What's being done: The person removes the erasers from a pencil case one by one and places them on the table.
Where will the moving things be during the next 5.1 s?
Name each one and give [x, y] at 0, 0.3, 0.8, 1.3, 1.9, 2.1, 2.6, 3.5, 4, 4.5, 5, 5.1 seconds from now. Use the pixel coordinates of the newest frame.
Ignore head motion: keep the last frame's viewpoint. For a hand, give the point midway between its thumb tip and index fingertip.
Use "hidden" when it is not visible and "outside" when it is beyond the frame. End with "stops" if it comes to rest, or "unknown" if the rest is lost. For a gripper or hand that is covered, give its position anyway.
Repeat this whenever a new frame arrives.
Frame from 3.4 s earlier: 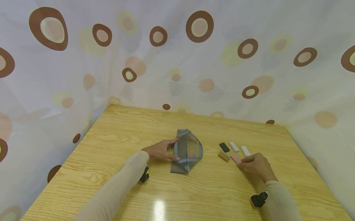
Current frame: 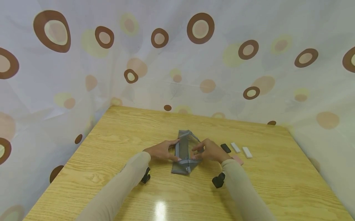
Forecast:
orange eraser: [192, 154] [192, 154] [193, 154] [194, 153] [195, 153] [194, 153] [196, 153] [215, 147] [244, 152] [254, 163] stops
right hand: [195, 153] [195, 154] [197, 152] [198, 153] [198, 152] [198, 153] [200, 152] [220, 143] [249, 149] [259, 159] [259, 163] [259, 163]

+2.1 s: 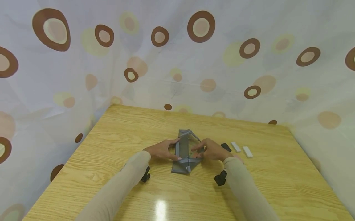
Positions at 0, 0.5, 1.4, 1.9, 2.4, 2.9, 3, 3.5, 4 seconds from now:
orange eraser: [195, 153] [197, 152] [215, 146] [245, 151] [254, 163] stops
right hand: [198, 152] [200, 152] [221, 142] [249, 148] [260, 159] [259, 162] stops

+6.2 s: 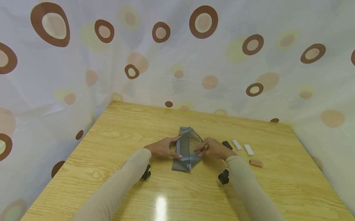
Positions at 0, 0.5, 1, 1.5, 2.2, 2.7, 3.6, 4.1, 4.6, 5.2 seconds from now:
gray-blue eraser: hidden hidden [196, 154] [195, 153] [203, 146] [220, 147] [230, 162] [231, 165] stops
right hand: [200, 152] [199, 153] [200, 153] [200, 150] [211, 143] [227, 145] [236, 161] [237, 166] stops

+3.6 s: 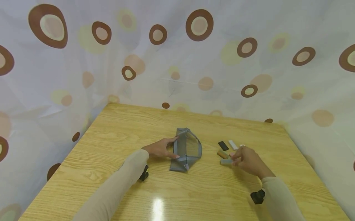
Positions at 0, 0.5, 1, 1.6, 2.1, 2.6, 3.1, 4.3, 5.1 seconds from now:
right hand: [232, 160] [233, 165] [233, 165] [232, 164] [228, 153] [203, 148] [197, 154] stops

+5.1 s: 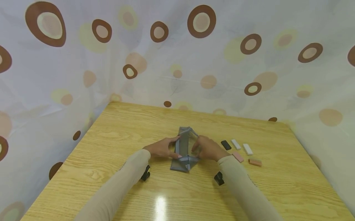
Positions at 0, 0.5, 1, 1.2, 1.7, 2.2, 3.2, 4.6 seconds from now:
light blue eraser: hidden hidden [194, 155] [194, 155] [197, 153] [217, 144] [245, 167] [245, 168]
right hand: [198, 152] [199, 154] [200, 152] [200, 151] [202, 149] [223, 142] [251, 166] [251, 169]

